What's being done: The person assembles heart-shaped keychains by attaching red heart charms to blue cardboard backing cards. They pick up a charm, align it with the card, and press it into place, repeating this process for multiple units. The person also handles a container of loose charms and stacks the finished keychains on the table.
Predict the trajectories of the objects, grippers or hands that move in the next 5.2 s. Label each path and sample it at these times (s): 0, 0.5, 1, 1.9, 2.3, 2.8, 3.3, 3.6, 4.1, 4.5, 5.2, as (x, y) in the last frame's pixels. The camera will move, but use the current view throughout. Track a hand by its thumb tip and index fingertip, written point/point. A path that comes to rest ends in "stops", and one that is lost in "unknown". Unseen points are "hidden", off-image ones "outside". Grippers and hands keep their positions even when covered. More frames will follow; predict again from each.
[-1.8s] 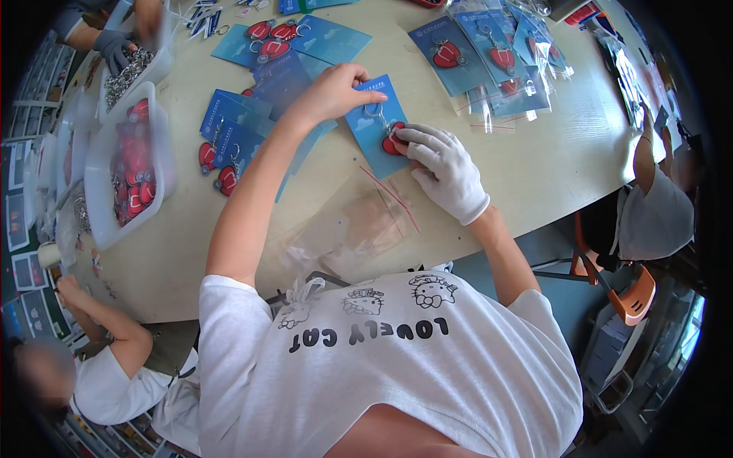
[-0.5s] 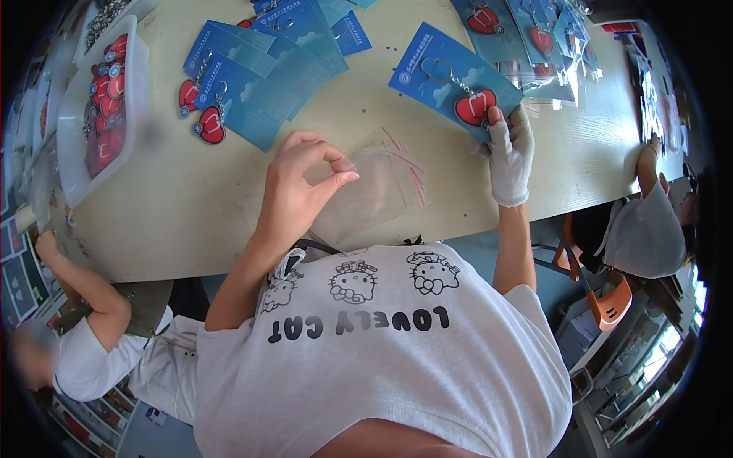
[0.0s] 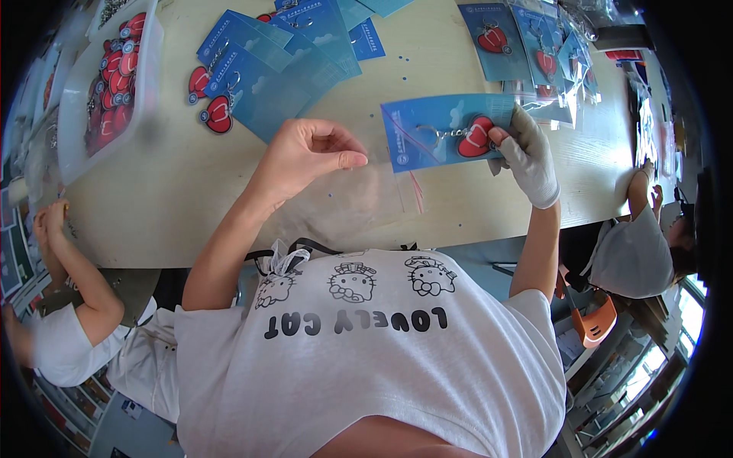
blue card with red heart keychain: (449, 131) (415, 141) (385, 136) (531, 47) stops
blue card with red heart keychain: (257, 95) (257, 95) (257, 95) (252, 97) (242, 93) (292, 17) (276, 8) (301, 6) (442, 51) (432, 64) (455, 69)
clear plastic bag: (364, 166) (366, 159) (387, 136) (534, 59) stops
clear plastic bag: hidden hidden hidden (341, 198) (341, 198) (341, 198) (341, 198) (341, 198) (363, 193) (372, 187) (357, 143)
left hand: (361, 158)/(358, 153) (380, 150)/(375, 143) (395, 130)/(386, 129) (234, 55)/(224, 52) (236, 66)/(229, 66) outside/(252, 1) outside outside (355, 193)/(344, 155) (362, 220)/(372, 147) (359, 120)/(357, 116)
right hand: (496, 129)/(487, 105) (458, 139)/(446, 121) (455, 129)/(447, 115) (522, 116)/(514, 112) (294, 149)/(280, 110) (310, 103)/(337, 34) (323, 93)/(327, 93) (343, 69)/(363, 48) (463, 86)/(464, 70) (456, 100)/(459, 82) (481, 98)/(480, 78)

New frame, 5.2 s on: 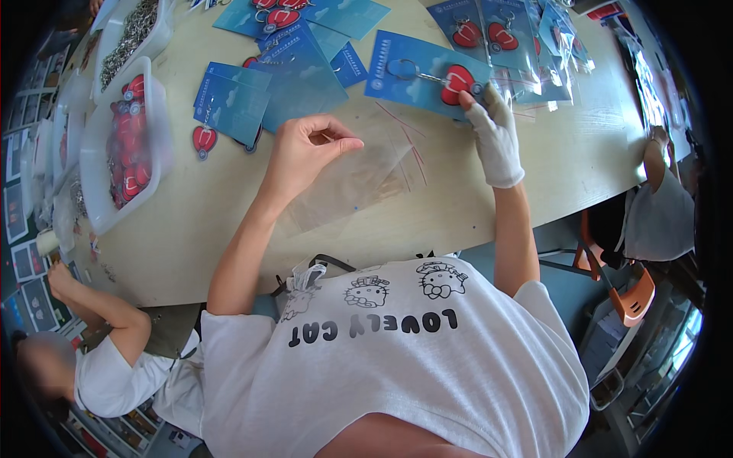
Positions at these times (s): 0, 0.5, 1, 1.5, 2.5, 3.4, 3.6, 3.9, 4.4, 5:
blue card with red heart keychain: (428, 76) (457, 83) (421, 114) (395, 136) (377, 140) (551, 35) stops
blue card with red heart keychain: (231, 103) (231, 103) (231, 103) (231, 103) (231, 103) (227, 49) (265, 29) (389, 21) (412, 41) (425, 75)
clear plastic bag: (353, 166) (350, 146) (344, 154) (347, 164) (375, 141) (554, 45) stops
clear plastic bag: hidden hidden hidden hidden hidden (326, 186) (326, 186) (326, 186) (350, 168) (322, 134)
left hand: (356, 143)/(354, 139) (359, 132)/(356, 133) (373, 132)/(370, 134) (372, 156)/(360, 156) (342, 102)/(332, 96) (194, 28)/(186, 23) (210, 3)/outside (295, 81)/(268, 64) (354, 162)/(344, 141) (331, 138)/(329, 139)
right hand: (467, 96)/(463, 76) (491, 85)/(478, 68) (462, 108)/(439, 74) (448, 128)/(422, 101) (447, 130)/(439, 116) (292, 126)/(306, 82) (301, 87)/(320, 55) (409, 61)/(395, 60) (442, 72)/(437, 70) (471, 90)/(465, 71)

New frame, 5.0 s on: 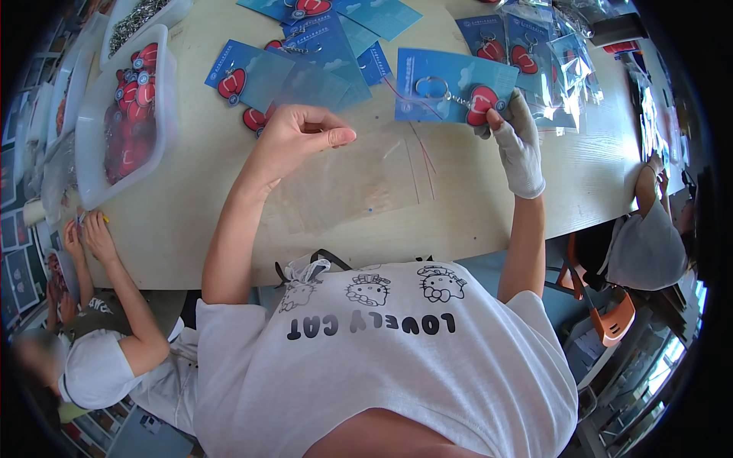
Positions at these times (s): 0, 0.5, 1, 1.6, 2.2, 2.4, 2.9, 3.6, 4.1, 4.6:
blue card with red heart keychain: (455, 88) (463, 95) (444, 119) (370, 156) (355, 156) (407, 103) (549, 46) stops
blue card with red heart keychain: (250, 74) (250, 74) (250, 74) (250, 74) (250, 74) (250, 74) (262, 85) (302, 36) (304, 28) (451, 64)
clear plastic bag: (349, 132) (348, 143) (364, 151) (368, 158) (355, 157) (410, 104) (550, 56) stops
clear plastic bag: hidden hidden hidden hidden hidden (343, 194) (343, 194) (343, 194) (343, 194) (377, 178)
left hand: (353, 136)/(348, 137) (358, 142)/(353, 142) (375, 148)/(368, 149) (380, 152)/(369, 149) (393, 140)/(379, 135) (330, 54)/(330, 45) (235, 49)/(227, 46) outside outside (378, 152)/(358, 114)
right hand: (495, 109)/(489, 89) (506, 107)/(499, 84) (486, 128)/(476, 95) (443, 148)/(433, 136) (426, 149)/(429, 114) (485, 126)/(483, 104) (313, 136)/(295, 102) (316, 95)/(341, 27) (363, 62)/(363, 64) (494, 93)/(493, 83)

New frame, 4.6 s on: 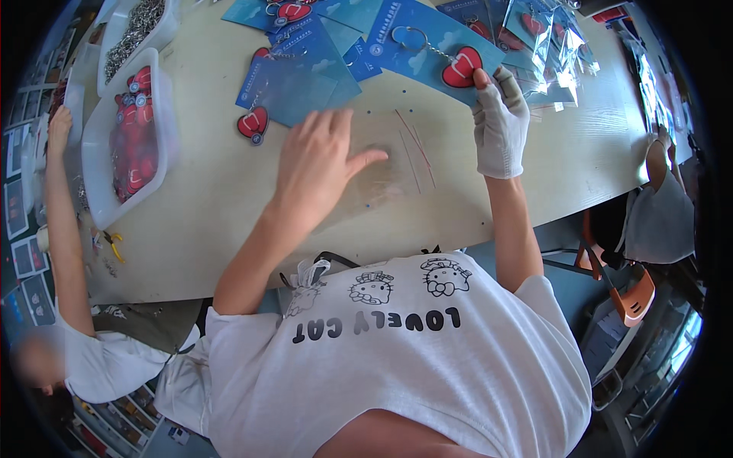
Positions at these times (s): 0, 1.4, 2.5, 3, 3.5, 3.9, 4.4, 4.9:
blue card with red heart keychain: (435, 49) (403, 132) (372, 165) (529, 25) stops
blue card with red heart keychain: (284, 89) (284, 89) (284, 89) (300, 104) (273, 70) (288, 68) (363, 57) (445, 45)
clear plastic bag: (369, 169) (377, 145) (375, 164) (533, 36) stops
clear plastic bag: hidden hidden hidden (302, 188) (302, 188) (302, 188) (302, 188) (353, 163)
left hand: (371, 145)/(347, 109) (393, 139)/(375, 142) (399, 145)/(390, 139) (265, 74)/(259, 67) (238, 47)/(238, 48) (237, 37)/(238, 38) (293, 57)/(290, 46) (354, 162)/(347, 122)
right hand: (481, 73)/(480, 64) (444, 112)/(437, 91) (438, 145)/(432, 124) (427, 114)/(426, 111) (305, 133)/(283, 67) (354, 88)/(353, 86) (429, 75)/(418, 71) (489, 74)/(481, 74)

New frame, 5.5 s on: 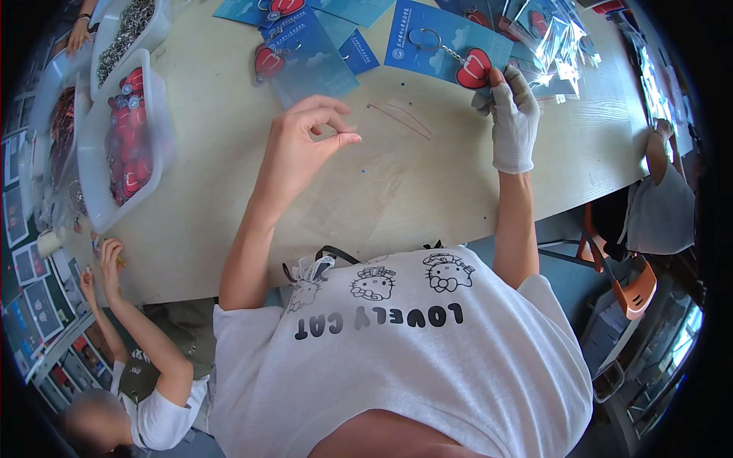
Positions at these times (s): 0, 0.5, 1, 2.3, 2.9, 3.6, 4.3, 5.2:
blue card with red heart keychain: (448, 47) (445, 68) (435, 102) (363, 167) outside outside hidden hidden
blue card with red heart keychain: (312, 60) (312, 60) (312, 60) (312, 60) (318, 61) (305, 65) (322, 27) (422, 44)
clear plastic bag: (366, 155) (365, 137) (370, 136) (365, 164) (544, 8) (544, 8) hidden hidden
clear plastic bag: hidden hidden (350, 189) (350, 189) (350, 189) (350, 189) (350, 189) (385, 168)
left hand: (352, 132)/(346, 129) (357, 132)/(355, 133) (377, 122)/(371, 125) (412, 133)/(400, 101) (310, 54)/(285, 19) (291, 30)/(282, 27) outside (380, 186)/(362, 119)
right hand: (495, 73)/(487, 69) (506, 78)/(496, 62) (494, 97)/(482, 70) (434, 152)/(421, 141) (561, 66)/(595, 63) (341, 116)/(328, 74) (376, 47)/(383, 30) (457, 63)/(455, 56)

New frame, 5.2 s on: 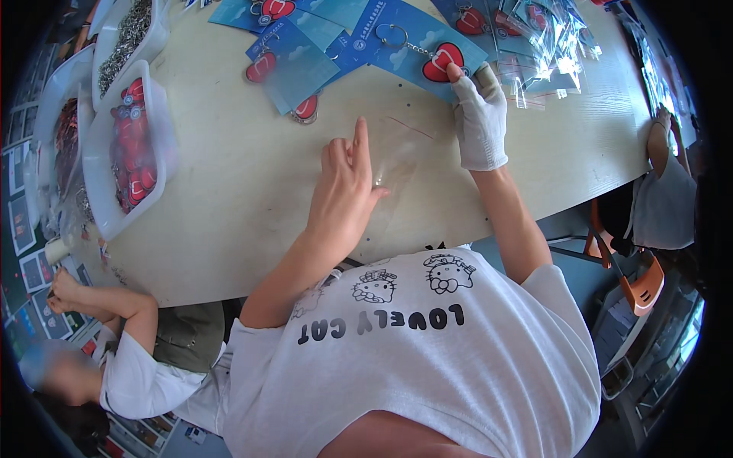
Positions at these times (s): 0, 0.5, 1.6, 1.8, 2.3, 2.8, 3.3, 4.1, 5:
blue card with red heart keychain: (418, 46) (425, 45) (430, 77) (441, 74) (443, 74) (448, 77) (395, 95) (362, 143) outside
clear plastic bag: (387, 172) (330, 137) (332, 134) (350, 131) (338, 126) (345, 125) (349, 126) (364, 142) (556, 6)
left hand: (384, 189)/(362, 123) (354, 154)/(337, 146) (358, 121)/(355, 126) (362, 117)/(358, 123) (355, 113)/(350, 117) (361, 110)/(352, 113) (370, 124)/(360, 121) (382, 136)/(376, 133) (499, 105)/(495, 23)
right hand: (454, 63)/(452, 56) (467, 51)/(461, 38) (471, 58)/(471, 30) (482, 53)/(473, 31) (479, 50)/(470, 35) (486, 60)/(473, 37) (440, 71)/(428, 43) (419, 116)/(413, 112) (563, 26)/(554, 22)

